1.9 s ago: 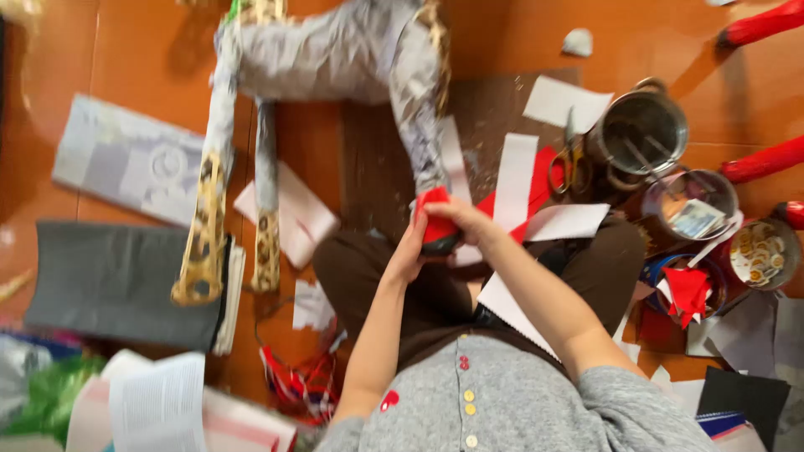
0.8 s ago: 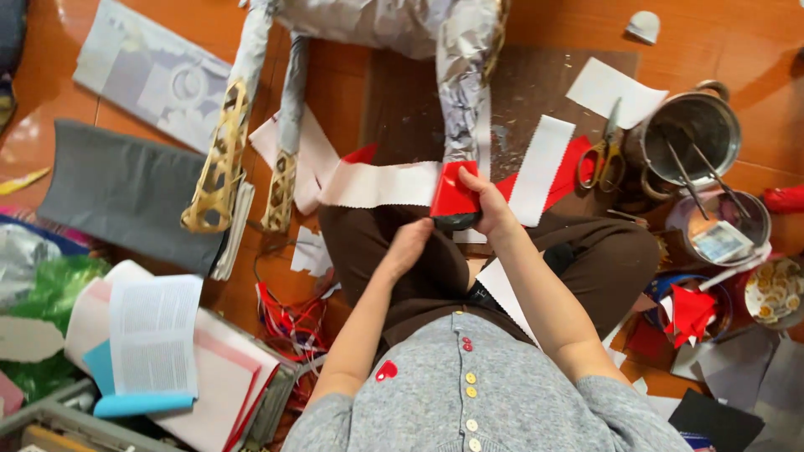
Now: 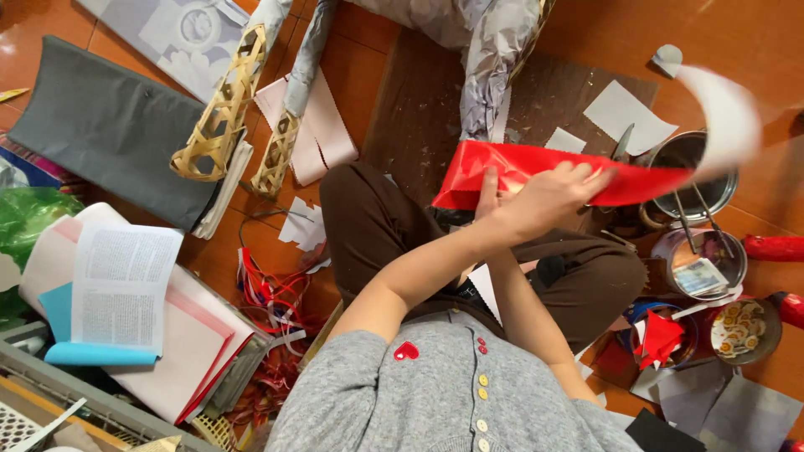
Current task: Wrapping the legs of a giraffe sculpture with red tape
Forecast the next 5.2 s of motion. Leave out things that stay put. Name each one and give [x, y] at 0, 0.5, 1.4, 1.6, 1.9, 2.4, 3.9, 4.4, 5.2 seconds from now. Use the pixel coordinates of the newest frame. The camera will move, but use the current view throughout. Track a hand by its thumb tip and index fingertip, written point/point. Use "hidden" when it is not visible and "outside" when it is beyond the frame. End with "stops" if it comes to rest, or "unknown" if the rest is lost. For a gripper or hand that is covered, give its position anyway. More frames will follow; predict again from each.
woven bamboo giraffe sculpture covered in grey paper: [404, 18] [415, 5] [417, 3] [418, 6] [418, 10] [401, 4] outside outside outside
red tape strip with white backing: [572, 176] [532, 161] [458, 156] [455, 160] [449, 154] [533, 139] [455, 162] [484, 130] [481, 165]
thin dark glue stick: [683, 220] [683, 220] [683, 220] [683, 220] [683, 220] [683, 220] [683, 220] [683, 220] [660, 171]
left hand: [586, 186]/[606, 172] [505, 182]/[485, 160] [490, 150]/[473, 137] [486, 162]/[465, 132] [401, 120]/[357, 95] [518, 152]/[532, 112] [446, 116]/[443, 111] [484, 130]/[484, 93] [487, 107]/[489, 78]
right hand: [467, 179]/[484, 165] [505, 161]/[500, 169] [472, 128]/[471, 142] [470, 136]/[471, 145] [477, 135]/[469, 148] [492, 156]/[498, 151] [463, 116]/[469, 120] [581, 169]/[589, 163] [638, 201]/[639, 189]

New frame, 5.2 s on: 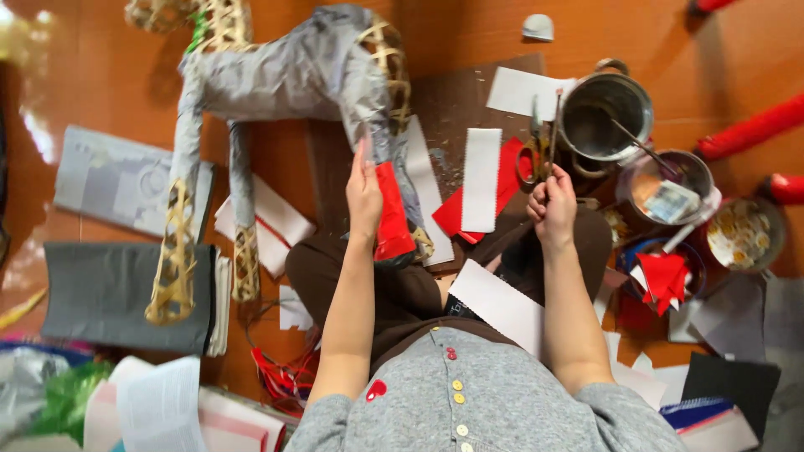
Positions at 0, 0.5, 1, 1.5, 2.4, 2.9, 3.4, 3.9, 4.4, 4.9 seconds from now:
woven bamboo giraffe sculpture covered in grey paper: [286, 78] [269, 92] [267, 97] [261, 101] [270, 83] [274, 79] [267, 82] [264, 98] [261, 85] [290, 35]
red tape strip with white backing: [391, 211] [382, 207] [376, 209] [374, 218] [389, 183] [387, 185] [384, 186] [395, 200] [386, 193] [424, 81]
thin dark glue stick: [553, 144] [387, 191] [391, 193] [599, 120] [641, 139] stops
left hand: [370, 165]/[362, 141] [374, 183]/[355, 152] [369, 193]/[343, 149] [369, 191]/[350, 141] [400, 191]/[359, 170] [398, 182]/[364, 163] [369, 170]/[362, 167] [373, 177]/[392, 176] [241, 281]/[248, 273] [99, 251]/[51, 246]
right hand: [552, 176]/[547, 165] [420, 210]/[404, 202] [427, 210]/[410, 203] [597, 162]/[599, 151] [401, 129]/[401, 144] [394, 131]/[390, 143] [406, 134]/[399, 137] [351, 141]/[388, 87] [417, 196]/[399, 193] [448, 124]/[447, 91]

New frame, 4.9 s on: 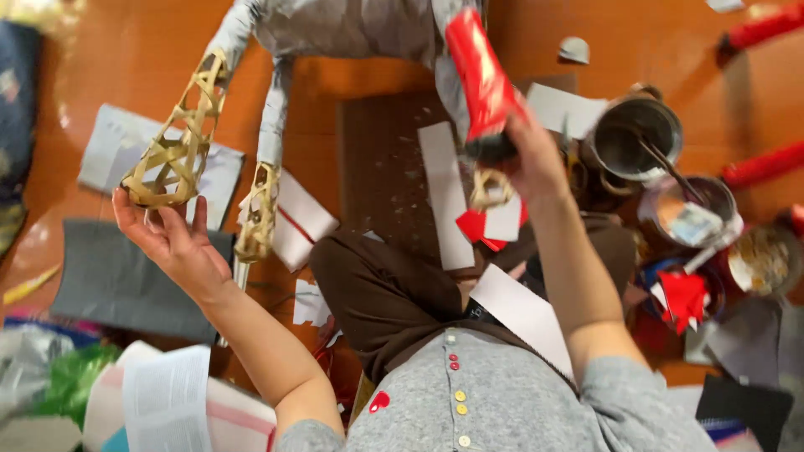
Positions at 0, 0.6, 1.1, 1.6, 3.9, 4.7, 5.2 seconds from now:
woven bamboo giraffe sculpture covered in grey paper: [352, 25] outside [427, 11] stops
red tape strip with white backing: [481, 75] [579, 53] stops
black paper square: [741, 408] [741, 408] [741, 408] hidden outside [434, 254] [374, 231]
left hand: [164, 206]/[121, 195] [352, 197]/[331, 188] [284, 243]/[277, 240] [276, 316]/[277, 318] unknown
right hand: [508, 113]/[503, 86] [603, 157]/[607, 147] [555, 201]/[559, 209] [533, 212]/[541, 212] outside [450, 233]/[465, 200] [396, 210]/[392, 191]

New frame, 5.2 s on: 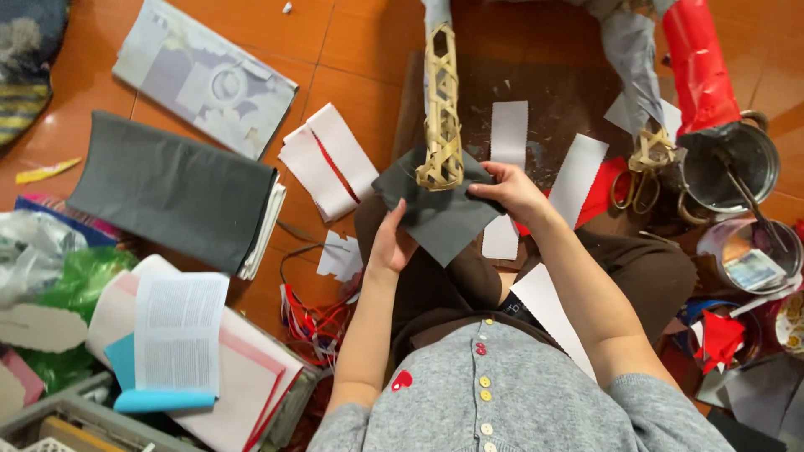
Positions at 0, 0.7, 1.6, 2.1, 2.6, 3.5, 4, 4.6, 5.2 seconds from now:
woven bamboo giraffe sculpture covered in grey paper: [534, 6] [534, 6] outside outside [533, 30] [536, 57] [540, 62] outside outside
black paper square: [440, 207] [424, 165] [459, 167] [458, 179] [459, 179] [444, 176] [446, 176] [441, 177] [436, 184]
red tape strip with white backing: hidden hidden hidden hidden hidden hidden hidden [593, 269] [690, 215]
left hand: [408, 198]/[413, 190] [418, 180]/[412, 163] [460, 141]/[428, 125] [463, 149]/[433, 130] [469, 147]/[440, 130] [457, 133]/[459, 128] [462, 141]/[456, 137] [461, 140]/[466, 149] [451, 145]/[462, 156]
right hand: [465, 191]/[465, 171] [454, 157]/[458, 157] [449, 145]/[460, 134] [491, 144]/[482, 140] [473, 155]/[456, 151] [449, 97]/[469, 66] [527, 189]/[541, 192] [616, 273]/[610, 269] [706, 148]/[717, 149]

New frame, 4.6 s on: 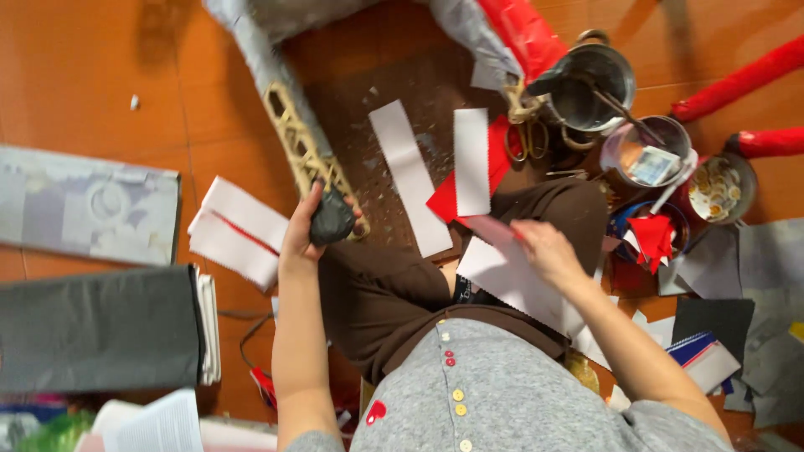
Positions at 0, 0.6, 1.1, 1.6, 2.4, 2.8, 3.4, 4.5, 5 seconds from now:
woven bamboo giraffe sculpture covered in grey paper: [345, 10] outside outside [331, 9] outside outside outside outside outside
black paper square: [330, 217] [330, 225] [339, 219] [331, 223] [339, 233] [339, 233] [339, 233] hidden [353, 237]
red tape strip with white backing: [502, 239] [566, 150] [580, 173] [382, 195] [345, 210] [346, 194] [388, 194] [399, 193] [416, 184]
left hand: [320, 184]/[333, 187] [316, 191]/[334, 195] [324, 189]/[335, 187] [262, 197]/[274, 196] [289, 231]/[296, 234] [284, 233]/[292, 242] [317, 227]/[296, 215] [349, 203]/[328, 194] [344, 209]/[323, 194]
right hand: [522, 234]/[517, 231] [551, 87]/[562, 84] [512, 122]/[502, 93] [309, 228]/[282, 206] [369, 228]/[355, 259] [355, 200]/[371, 213] [345, 203]/[353, 195] [329, 210]/[341, 180] [324, 201]/[332, 196]

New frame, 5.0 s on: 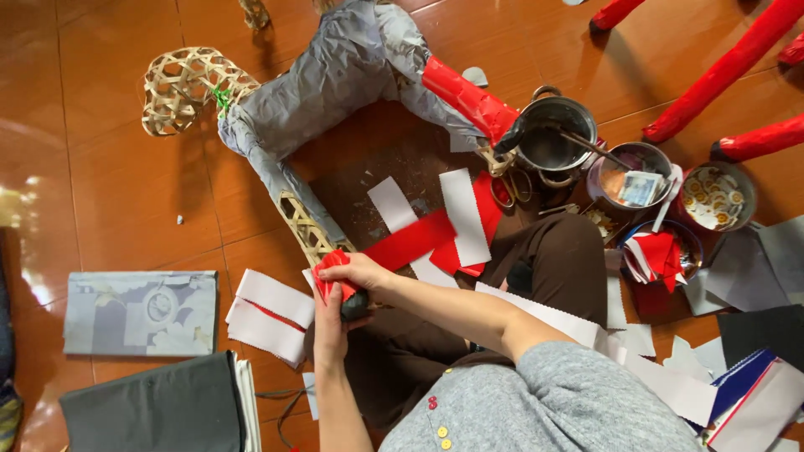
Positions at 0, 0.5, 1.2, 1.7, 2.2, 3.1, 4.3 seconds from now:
woven bamboo giraffe sculpture covered in grey paper: [314, 85] [319, 112] [313, 110] [306, 106] [307, 92] [314, 105] [305, 84]
black paper square: [354, 304] [336, 317] stops
red tape strip with white backing: [396, 247] [203, 307] [322, 260] [321, 258] [311, 282] [336, 209] [305, 275]
left hand: [334, 280]/[319, 270] [206, 262]/[166, 272] [310, 272]/[304, 268] [329, 277]/[317, 268] [332, 274]/[298, 261] [307, 241]/[264, 239] [309, 256]/[266, 246]
right hand: [315, 276]/[324, 270] [312, 299]/[311, 252] [318, 263]/[337, 271] [330, 257]/[331, 269] [299, 271]/[304, 265] [312, 239]/[323, 255] [271, 227]/[288, 244]

